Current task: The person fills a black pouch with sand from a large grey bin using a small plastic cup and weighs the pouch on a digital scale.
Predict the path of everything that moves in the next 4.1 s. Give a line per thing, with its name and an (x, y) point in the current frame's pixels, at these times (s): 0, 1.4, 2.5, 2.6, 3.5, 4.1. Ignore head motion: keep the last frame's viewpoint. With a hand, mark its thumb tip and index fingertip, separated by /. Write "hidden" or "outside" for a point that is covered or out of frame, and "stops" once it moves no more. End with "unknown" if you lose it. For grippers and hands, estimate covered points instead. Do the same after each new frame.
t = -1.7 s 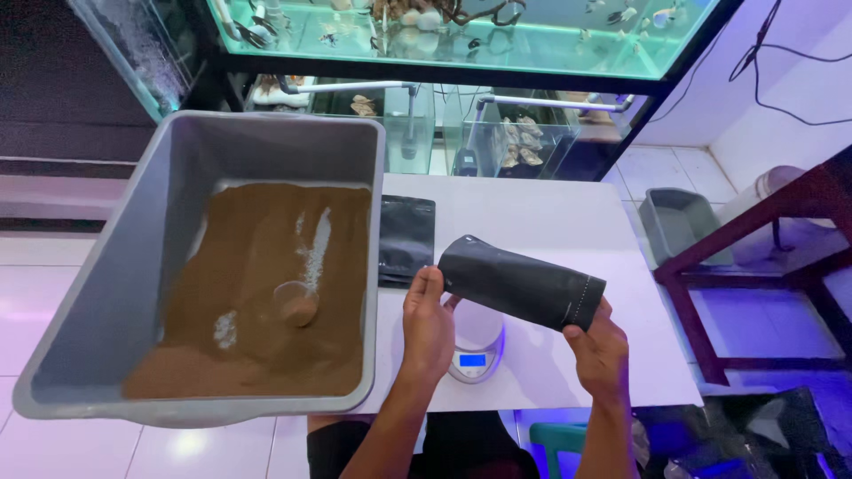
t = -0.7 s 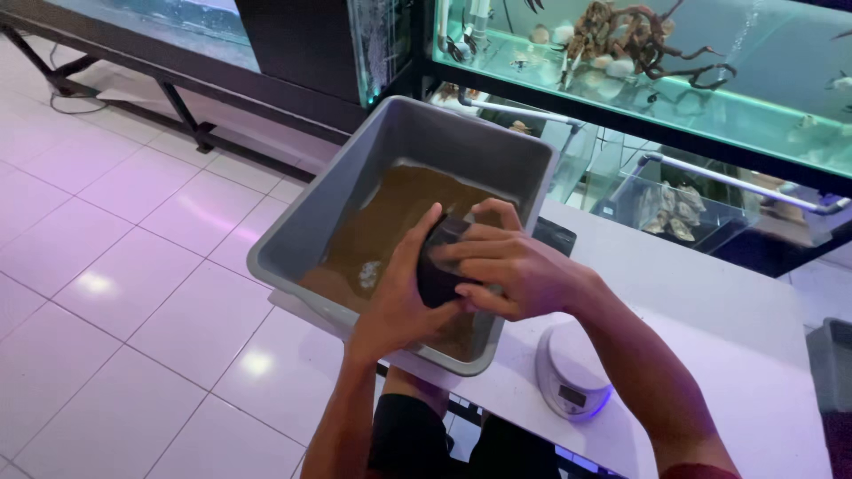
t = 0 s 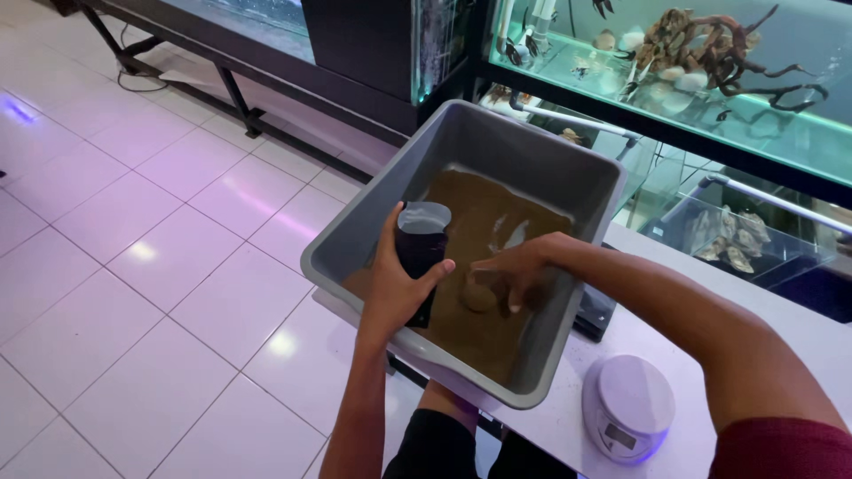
black stand-up pouch: (422, 253) (447, 259) stops
clear plastic scoop with blue cap: (481, 290) (474, 231) (520, 277) (528, 251) (485, 233) (511, 290)
left hand: (457, 262)/(399, 200) (467, 293)/(433, 216) (464, 286)/(427, 214) (465, 288)/(431, 215) (461, 280)/(423, 214) (466, 285)/(429, 215)
right hand: (516, 312)/(462, 271) (489, 229)/(507, 227) (522, 258)/(528, 270) (536, 217)/(541, 241) (494, 231)/(500, 220) (500, 280)/(513, 293)

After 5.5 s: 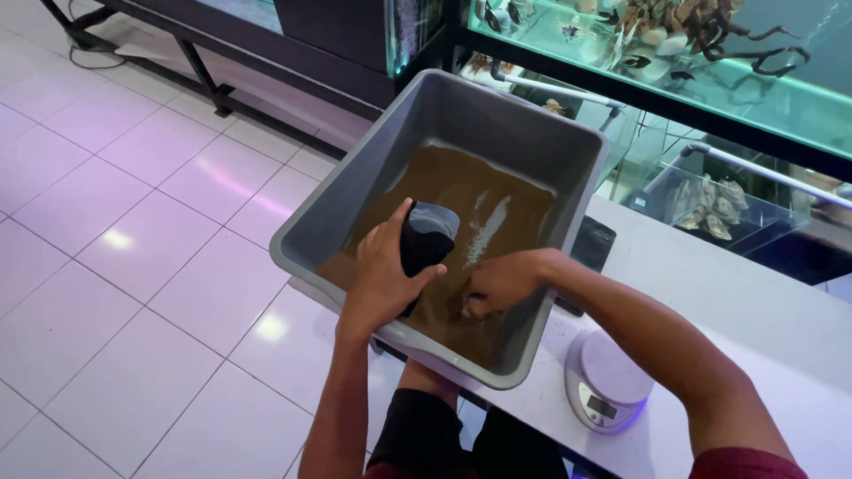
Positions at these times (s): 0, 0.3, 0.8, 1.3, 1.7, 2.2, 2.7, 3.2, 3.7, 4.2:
clear plastic scoop with blue cap: (466, 305) (503, 245) (466, 202) (476, 236) (474, 299) (500, 191) (480, 171) (473, 296) (508, 240) (460, 206)
right hand: (465, 315)/(489, 319) (507, 213)/(516, 230) (486, 193)/(486, 173) (483, 237)/(479, 219) (473, 302)/(494, 308) (521, 153)/(516, 170) (499, 178)/(497, 158) (473, 312)/(476, 301) (515, 210)/(524, 237) (476, 197)/(474, 180)

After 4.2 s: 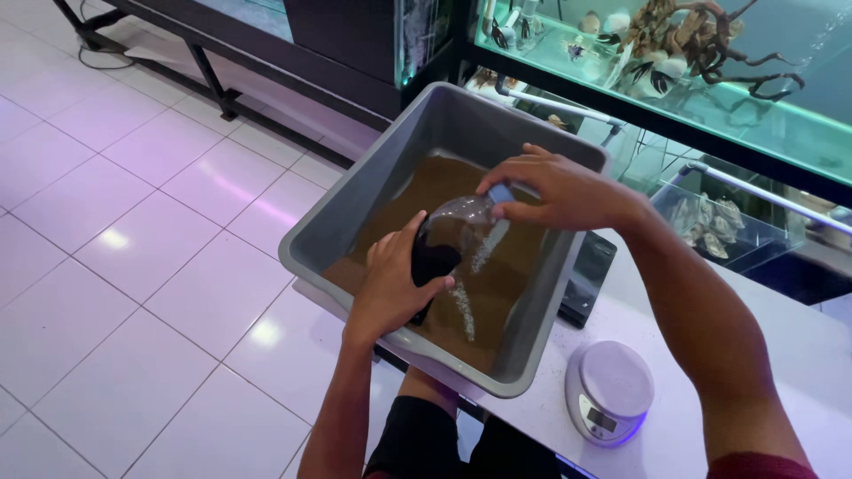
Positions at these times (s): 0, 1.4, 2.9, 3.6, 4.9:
clear plastic scoop with blue cap: (467, 217) (503, 193) (505, 275) (468, 193) (509, 219)
right hand: (484, 208)/(481, 191) (533, 150)/(528, 174) (500, 262)/(506, 275) (497, 176)/(491, 170) (529, 182)/(526, 206)

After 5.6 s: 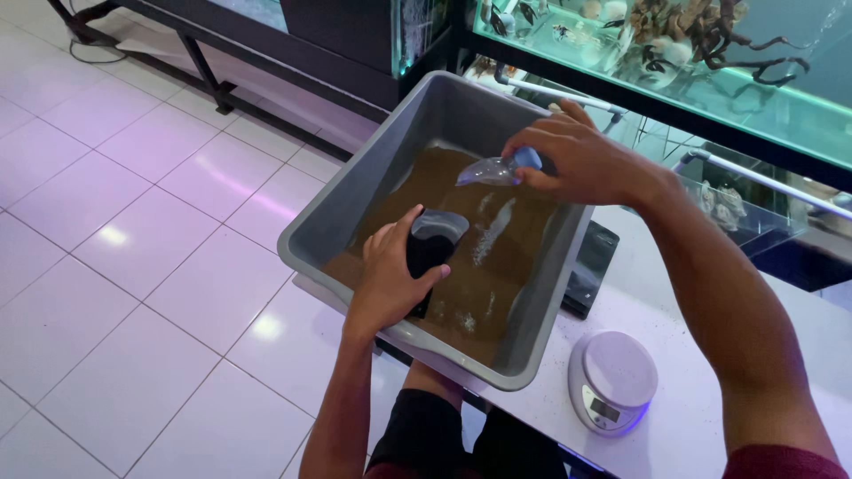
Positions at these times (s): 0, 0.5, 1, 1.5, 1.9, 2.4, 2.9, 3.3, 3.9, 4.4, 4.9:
black stand-up pouch: (431, 251) (429, 251) (430, 250) (432, 250) (394, 220) (365, 220) (368, 217) (361, 221) (369, 220) (376, 221) (399, 226)
clear plastic scoop with blue cap: (494, 172) (471, 316) (513, 230) (464, 199) (450, 196) (435, 200) (421, 203) (390, 240) (414, 190) (471, 320) (456, 302)
left hand: (444, 275)/(417, 211) (443, 273)/(415, 210) (443, 273)/(417, 209) (443, 272)/(418, 208) (394, 230)/(375, 188) (352, 224)/(335, 189) (359, 225)/(340, 190) (352, 227)/(333, 194) (357, 225)/(341, 190) (370, 228)/(355, 193) (395, 236)/(384, 200)
right hand: (511, 174)/(505, 153) (475, 324)/(490, 322) (527, 196)/(522, 219) (489, 183)/(483, 172) (462, 202)/(465, 188) (380, 260)/(380, 245) (439, 208)/(440, 195) (393, 252)/(410, 241) (439, 197)/(434, 182) (501, 313)/(481, 303) (482, 297)/(475, 291)

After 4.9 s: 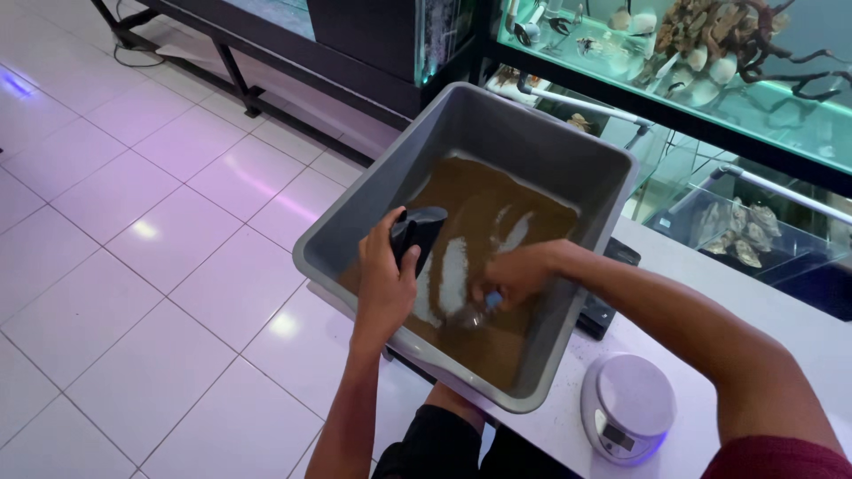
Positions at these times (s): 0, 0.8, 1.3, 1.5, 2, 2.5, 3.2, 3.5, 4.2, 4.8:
black stand-up pouch: (417, 237) (448, 267) stops
clear plastic scoop with blue cap: (471, 314) (484, 337) (522, 257) (516, 210) (503, 208) (493, 333) (508, 221) (490, 220) (491, 326) (488, 219)
left hand: (413, 247)/(403, 210) (457, 290)/(439, 221) stops
right hand: (498, 311)/(492, 304) (484, 341)/(501, 344) (533, 227)/(528, 253) (548, 173)/(532, 187) (524, 201)/(516, 186) (495, 346)/(502, 339) (539, 194)/(531, 196) (512, 212)/(506, 198) (489, 334)/(500, 339) (510, 198)/(508, 196)

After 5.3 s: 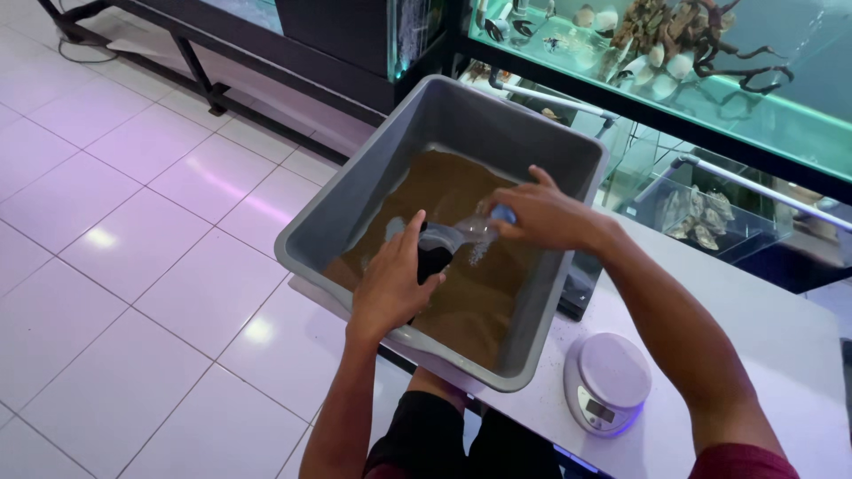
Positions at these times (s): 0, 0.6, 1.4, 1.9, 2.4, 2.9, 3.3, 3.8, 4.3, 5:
black stand-up pouch: (433, 258) (433, 260) (431, 258) (443, 241) (554, 245) (691, 349) (734, 428) (725, 444) (733, 416) (645, 356)
clear plastic scoop with blue cap: (478, 228) (502, 266) (492, 218) (469, 334) stops
left hand: (439, 277)/(420, 211) (440, 280)/(420, 213) (430, 270)/(418, 212) (443, 237)/(406, 178) (516, 231)/(525, 195) (652, 319)/(658, 310) (710, 394)/(720, 389) (670, 422)/(711, 414) (679, 394)/(688, 394) (600, 348)/(601, 325)
right hand: (492, 229)/(490, 215) (500, 249)/(503, 264) (512, 230)/(504, 207) (444, 307)/(451, 272) (574, 265)/(576, 261) (724, 377)/(718, 375) (747, 454)/(748, 450) (712, 463)/(714, 453) (715, 439)/(720, 434) (660, 387)/(671, 372)

